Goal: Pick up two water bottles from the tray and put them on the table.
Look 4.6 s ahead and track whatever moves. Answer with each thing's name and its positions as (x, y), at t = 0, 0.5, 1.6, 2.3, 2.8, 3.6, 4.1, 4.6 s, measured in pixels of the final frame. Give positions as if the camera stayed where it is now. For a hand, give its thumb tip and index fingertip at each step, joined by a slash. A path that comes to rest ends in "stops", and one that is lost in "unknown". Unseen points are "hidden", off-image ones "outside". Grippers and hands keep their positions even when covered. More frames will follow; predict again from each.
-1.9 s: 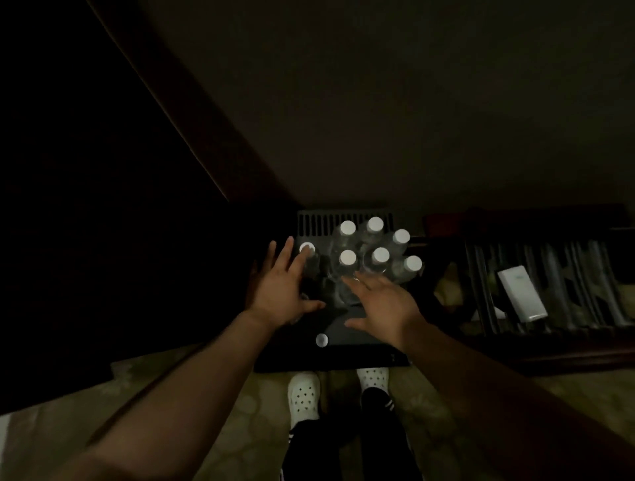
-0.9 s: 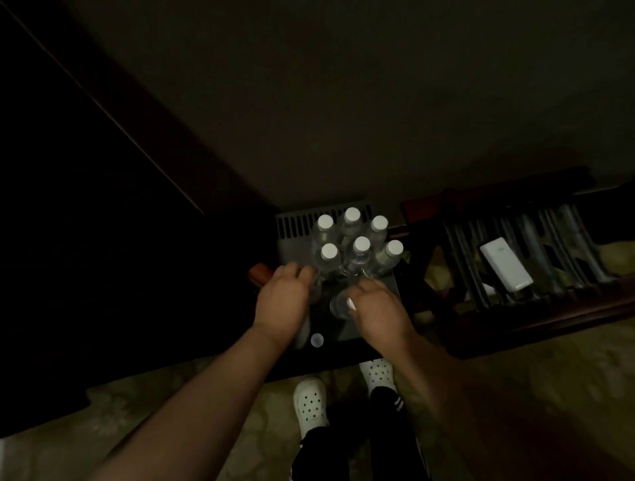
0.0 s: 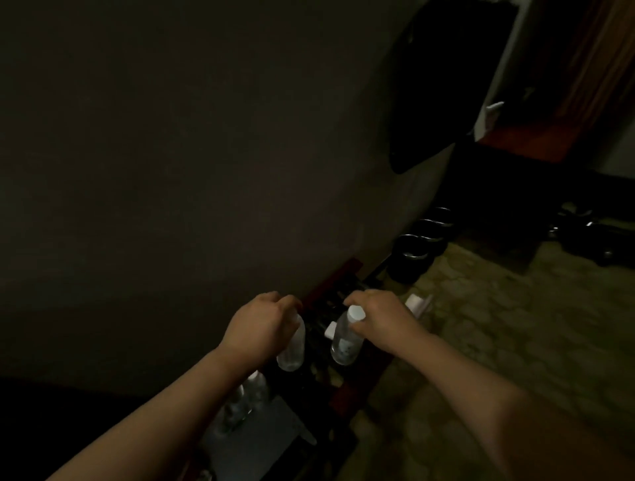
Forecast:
clear water bottle with white cap: (292, 343) (469, 278) (613, 177) outside outside (617, 101) (593, 88) (560, 85)
clear water bottle with white cap: (348, 336) (508, 279) outside outside outside (631, 105) (595, 92) (562, 89)
left hand: (302, 315)/(303, 299) (476, 253)/(475, 237) (629, 164)/(631, 158) outside outside (619, 94)/(617, 91) (588, 86)/(584, 84) (556, 83)/(553, 81)
right hand: (355, 319)/(345, 298) (517, 255)/(507, 239) outside outside outside (633, 94)/(628, 90) (593, 87)/(587, 83) (560, 84)/(555, 81)

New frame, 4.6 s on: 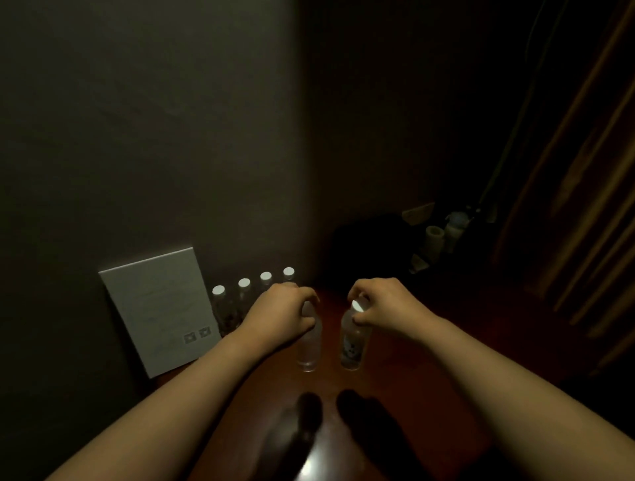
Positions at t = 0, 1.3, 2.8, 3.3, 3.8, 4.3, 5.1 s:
clear water bottle with white cap: (309, 339) (315, 264) (316, 265) hidden hidden hidden hidden
clear water bottle with white cap: (354, 337) (326, 266) (333, 263) hidden hidden hidden hidden
left hand: (314, 317)/(320, 300) (313, 259)/(312, 258) (258, 324)/(227, 294) outside unknown
right hand: (354, 314)/(348, 292) (323, 267)/(321, 263) (268, 329)/(235, 291) outside unknown

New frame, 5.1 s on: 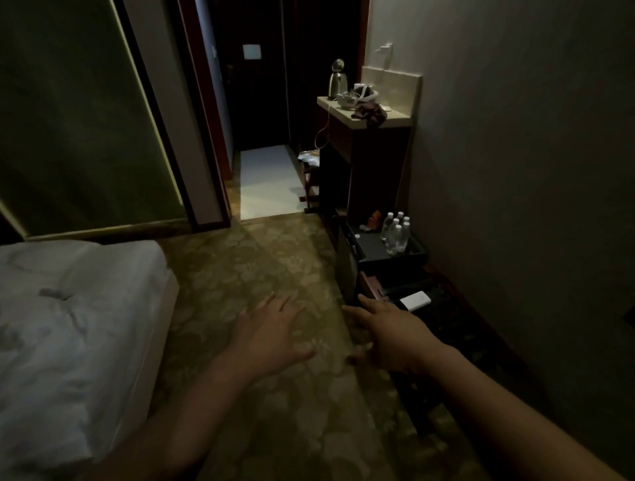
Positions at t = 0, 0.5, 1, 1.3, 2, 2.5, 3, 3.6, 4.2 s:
clear water bottle with white cap: hidden (391, 233) (391, 233) (391, 233) (391, 233) (391, 233) (391, 233) (387, 233) (395, 197)
clear water bottle with white cap: hidden (395, 236) (395, 236) (395, 236) (395, 236) (395, 236) (395, 236) (393, 235) (394, 198)
left hand: (320, 346)/(307, 295) (314, 241)/(315, 216) (317, 183)/(321, 168) (326, 168)/(333, 156) (365, 171)/(376, 165) (383, 191)/(392, 190) (384, 218)/(392, 216) (386, 223)/(393, 221) (388, 184)/(397, 182)
right hand: (346, 359)/(340, 301) (329, 246)/(335, 219) (327, 191)/(335, 176) (334, 178)/(345, 167) (369, 180)/(385, 176) (385, 201)/(399, 201) (387, 229)/(400, 234) (388, 232)/(397, 234) (389, 196)/(402, 195)

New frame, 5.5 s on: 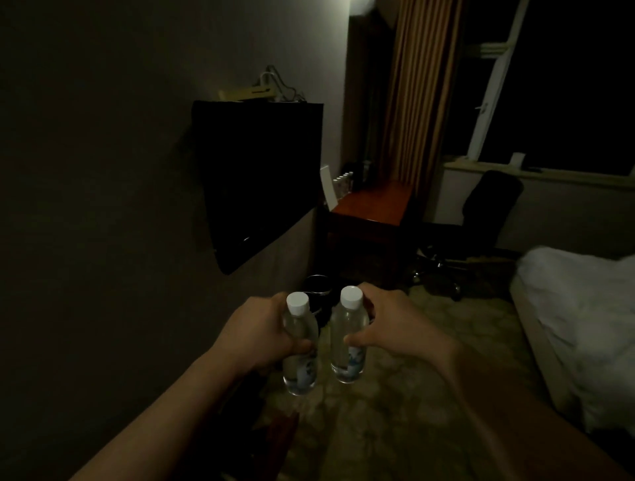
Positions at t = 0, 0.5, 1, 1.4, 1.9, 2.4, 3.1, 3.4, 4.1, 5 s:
clear water bottle with white cap: (300, 345) (353, 252) (397, 218) (427, 196) (424, 182) (410, 168) (389, 166) (378, 170) (352, 183) (341, 193)
clear water bottle with white cap: (349, 336) (386, 257) (418, 223) (445, 198) (439, 183) (422, 166) (397, 164) (385, 166) (358, 178) (345, 190)
left hand: (315, 348)/(302, 314) (361, 252)/(354, 238) (403, 216)/(401, 206) (433, 193)/(430, 184) (430, 179)/(426, 172) (416, 164)/(411, 159) (395, 161)/(387, 159) (385, 164)/(376, 163) (357, 176)/(351, 177) (347, 185)/(340, 187)
right hand: (344, 341)/(347, 301) (385, 259)/(390, 239) (416, 221)/(421, 209) (444, 198)/(445, 187) (439, 181)/(439, 173) (423, 165)/(422, 158) (400, 162)/(394, 157) (388, 164)/(382, 159) (362, 176)/(356, 173) (348, 187)/(343, 185)

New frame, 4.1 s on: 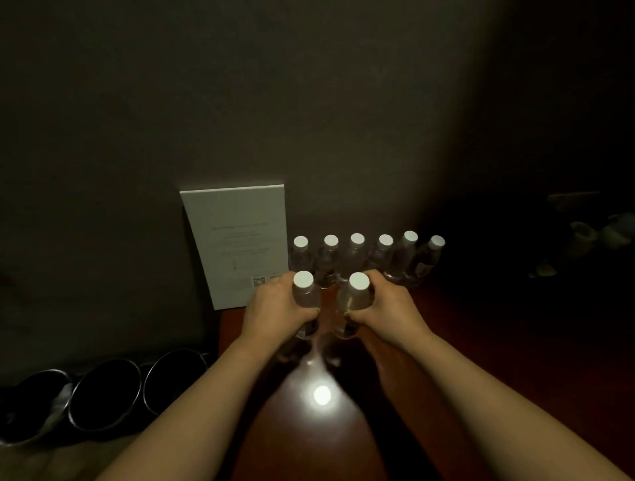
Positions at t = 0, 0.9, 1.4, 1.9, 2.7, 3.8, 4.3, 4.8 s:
clear water bottle with white cap: (306, 303) (308, 288) (310, 285) (306, 289) (306, 289) hidden hidden hidden
clear water bottle with white cap: (352, 304) (334, 285) (334, 284) (332, 287) (332, 287) hidden hidden hidden
left hand: (319, 306)/(303, 287) (326, 284)/(303, 273) (324, 290)/(299, 259) (310, 310)/(277, 274) outside unknown
right hand: (347, 317)/(354, 283) (328, 291)/(334, 269) (334, 294)/(339, 253) (338, 306)/(344, 270) outside unknown

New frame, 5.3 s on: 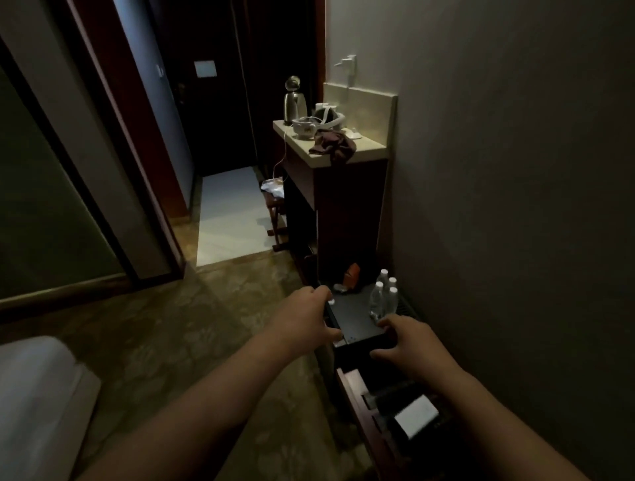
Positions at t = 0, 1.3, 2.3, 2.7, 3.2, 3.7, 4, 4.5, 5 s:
clear water bottle with white cap: (377, 300) (377, 300) (378, 298) (384, 271) (391, 225) (398, 227) (386, 280) outside hidden
clear water bottle with white cap: (391, 303) (391, 303) (390, 302) (395, 279) (405, 235) (399, 256) (374, 324) outside hidden
left hand: (344, 330)/(334, 296) (371, 248)/(377, 240) (380, 297)/(381, 291) (385, 270)/(384, 264) (391, 224)/(393, 216) (390, 228)/(405, 215) (370, 278)/(391, 266) outside unknown
right hand: (370, 355)/(377, 324) (379, 262)/(392, 260) (384, 302)/(394, 299) (388, 279)/(400, 278) (396, 233)/(417, 231) (387, 250)/(418, 254) (365, 310)/(395, 328) outside unknown

